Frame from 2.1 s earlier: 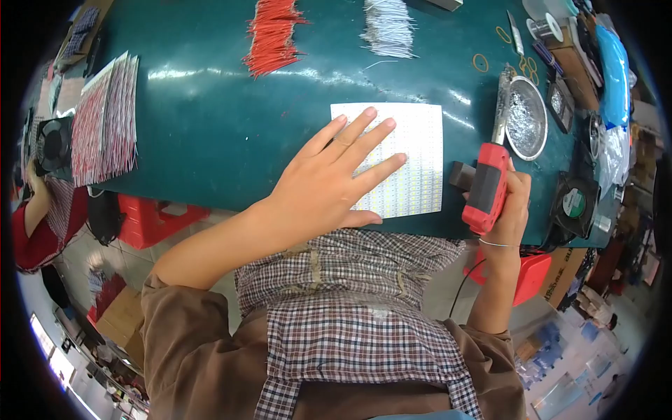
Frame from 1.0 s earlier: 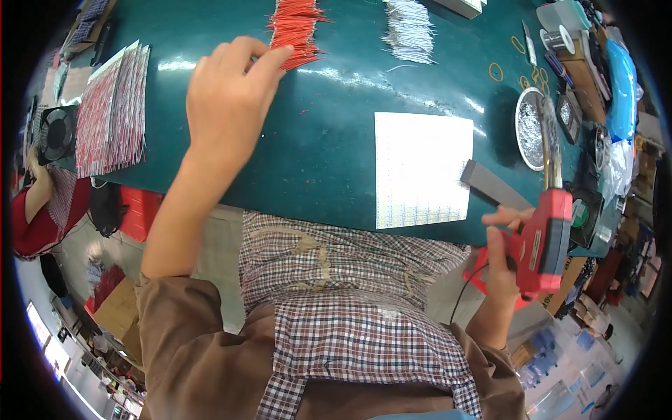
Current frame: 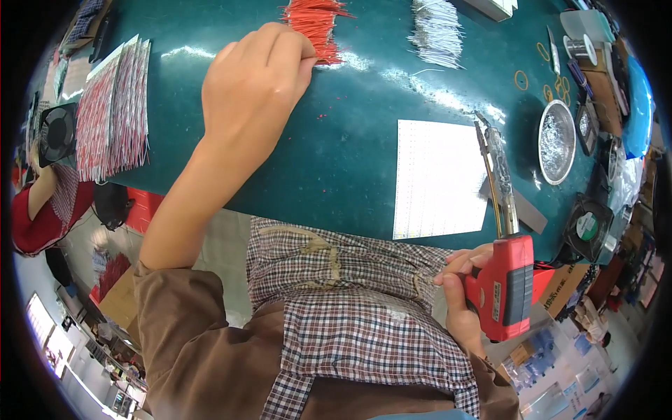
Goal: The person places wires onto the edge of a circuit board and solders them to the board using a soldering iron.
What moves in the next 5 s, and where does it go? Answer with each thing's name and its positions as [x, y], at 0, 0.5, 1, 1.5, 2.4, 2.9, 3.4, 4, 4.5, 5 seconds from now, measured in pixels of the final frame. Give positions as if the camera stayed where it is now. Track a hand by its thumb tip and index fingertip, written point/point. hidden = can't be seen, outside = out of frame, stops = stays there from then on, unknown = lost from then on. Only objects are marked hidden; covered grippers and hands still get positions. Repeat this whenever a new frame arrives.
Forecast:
red soldering gun: [510, 255] [517, 244] [502, 221] [478, 202] [469, 199] [472, 206] [509, 211] [509, 206] [527, 225] [502, 249]
small bunch of red wires: hidden [342, 91] [402, 178] [406, 188] [409, 229] [411, 227] [428, 226] [428, 228] [403, 161] [397, 128]
left hand: [304, 62]/[303, 55] [342, 99]/[343, 95] [395, 181]/[396, 186] [402, 193]/[405, 205] [396, 236]/[401, 231] [405, 237]/[405, 236] [422, 237]/[417, 239] [419, 234]/[420, 230] [385, 165]/[393, 155] [367, 128]/[386, 114]
right hand: [438, 277]/[469, 258] [439, 268]/[471, 248] [426, 256]/[457, 191] [414, 244]/[430, 211] [409, 231]/[438, 210] [414, 237]/[436, 217] [433, 241]/[449, 227] [429, 235]/[464, 207] [463, 247]/[485, 216] [456, 273]/[473, 246]

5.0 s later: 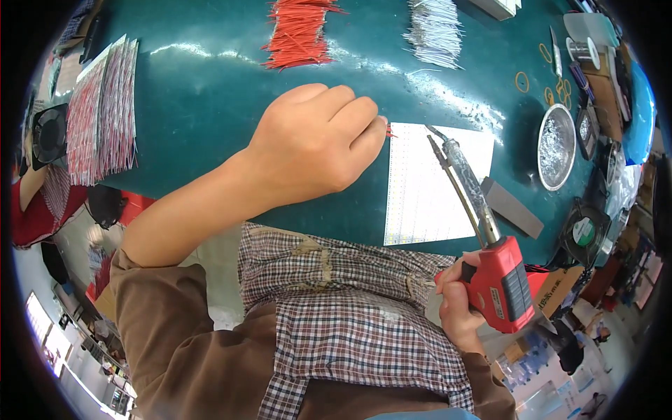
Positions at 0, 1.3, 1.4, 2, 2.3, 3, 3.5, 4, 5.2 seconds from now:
red soldering gun: [497, 257] [490, 247] [489, 248] [479, 252] [482, 252] [482, 255] [478, 258] [483, 258] [478, 265]
small bunch of red wires: [390, 132] [392, 137] [393, 137] [391, 143] [394, 142] [394, 147] [392, 150] [393, 148] [395, 157]
left hand: [358, 132]/[377, 118] [362, 136]/[372, 125] [362, 136]/[372, 125] [366, 138]/[375, 130] [368, 138]/[377, 128] [366, 142]/[376, 134] [364, 146]/[376, 137] [361, 147]/[377, 136] [366, 150]/[376, 143]
right hand: [448, 281]/[467, 253] [445, 273]/[450, 263] [444, 274]/[451, 262] [438, 276]/[443, 270] [437, 274]/[442, 270] [440, 278]/[446, 264] [435, 280]/[442, 273] stops

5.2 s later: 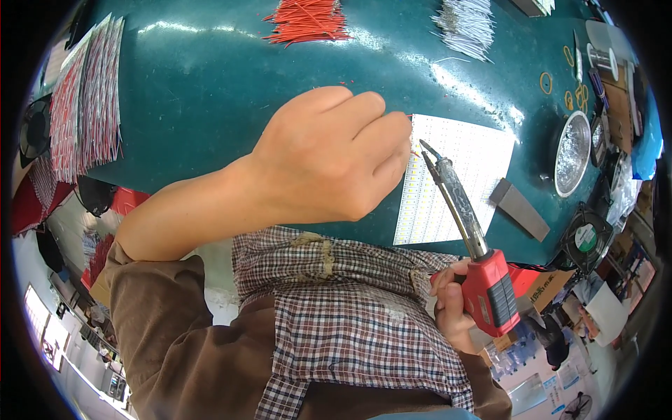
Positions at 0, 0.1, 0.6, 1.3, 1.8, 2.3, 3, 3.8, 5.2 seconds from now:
red soldering gun: [485, 267] [484, 267] [480, 265] [484, 268] [492, 273] [481, 273] [485, 276] [486, 275] [475, 276]
left hand: [382, 142]/[395, 135] [384, 144]/[397, 138] [382, 144]/[398, 135] [380, 145]/[399, 134] [381, 149]/[402, 139] [376, 158]/[393, 150] [375, 158]/[394, 150] [375, 161]/[398, 148] [373, 157]/[388, 149]
right hand: [442, 286]/[451, 270] [440, 286]/[448, 272] [436, 283]/[442, 281] [440, 284]/[445, 277] [451, 291]/[459, 266] [435, 291]/[445, 281] [437, 289]/[443, 284] [438, 289]/[443, 285] [432, 291]/[440, 290]

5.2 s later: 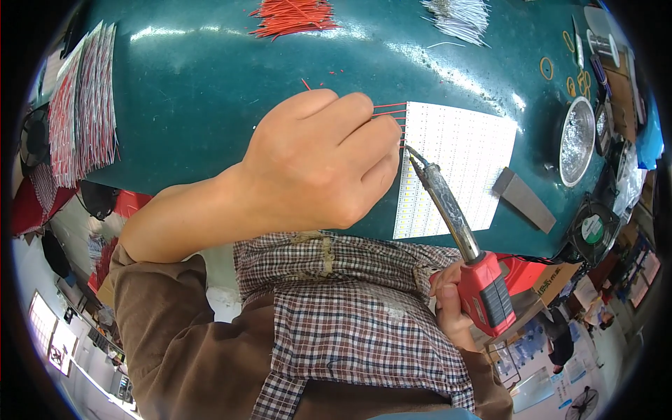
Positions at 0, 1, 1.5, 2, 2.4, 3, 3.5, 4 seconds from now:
red soldering gun: [479, 269] [480, 264] [482, 269] [479, 267] [478, 266] [478, 267] [488, 268] [577, 289]
left hand: [369, 148]/[384, 140] [369, 146]/[381, 139] [365, 148]/[379, 140] [369, 147]/[383, 139] [368, 150]/[386, 140] [369, 152]/[389, 139] [369, 150]/[387, 138] [351, 145]/[369, 133]
right hand: [436, 285]/[444, 284] [433, 281]/[435, 278] [440, 286]/[446, 284] [434, 284]/[437, 278] [432, 283]/[435, 279] [434, 283]/[442, 280] [448, 282]/[449, 279] [544, 283]/[549, 265]

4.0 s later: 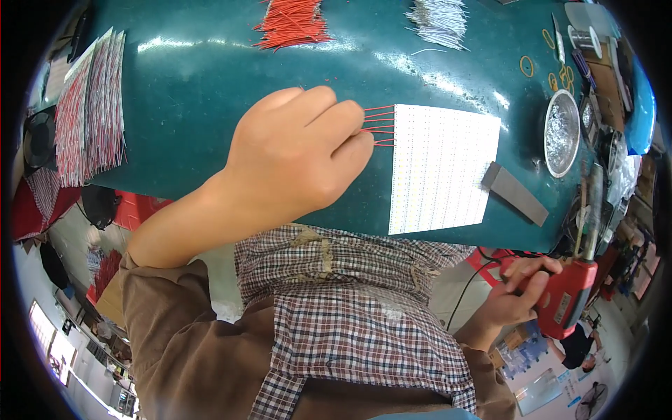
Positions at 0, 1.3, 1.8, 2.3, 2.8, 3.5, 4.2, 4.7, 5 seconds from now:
red soldering gun: [575, 276] [471, 262] [477, 266] [511, 217] [518, 222] [520, 226] [514, 232] [479, 260] [466, 256]
small bunch of red wires: hidden [391, 147] [394, 152] [420, 217] [426, 236] [424, 236] [422, 236] [381, 147] [384, 148]
left hand: [344, 146]/[360, 134] [366, 159]/[378, 151] [375, 158]/[383, 148] [403, 221]/[401, 212] [410, 241]/[407, 231] [415, 233]/[412, 229] [408, 238]/[413, 231] [371, 148]/[363, 148] [372, 148]/[364, 151]
right hand: [541, 273]/[545, 255] [428, 281]/[430, 279] [433, 285]/[440, 269] [423, 243]/[461, 208] [423, 244]/[470, 216] [422, 243]/[475, 218] [418, 248]/[464, 223] [432, 281]/[440, 261] [427, 278]/[432, 268]

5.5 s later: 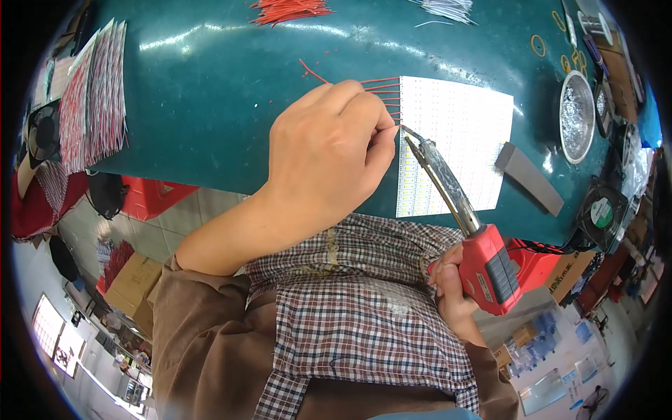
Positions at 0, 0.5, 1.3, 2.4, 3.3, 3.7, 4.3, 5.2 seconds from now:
red soldering gun: [482, 243] [490, 248] [485, 249] [490, 251] [494, 255] [493, 256] [482, 250] [492, 251]
small bunch of red wires: [397, 126] [394, 128] [397, 134] [386, 103] stops
single red wire: [314, 73] [314, 73] [314, 73] [314, 73] [331, 74] [396, 137] stops
left hand: [382, 126]/[377, 130] [379, 128]/[374, 132] [381, 132]/[378, 135] [370, 121]/[363, 119] [319, 81]/[303, 74] [378, 134]/[375, 132] stops
right hand: [440, 266]/[444, 261] [450, 268]/[452, 265] [446, 270]/[448, 267] [451, 271]/[454, 270] [456, 272]/[458, 271] [455, 275]/[457, 272] [440, 271]/[448, 268] [452, 271]/[455, 270]

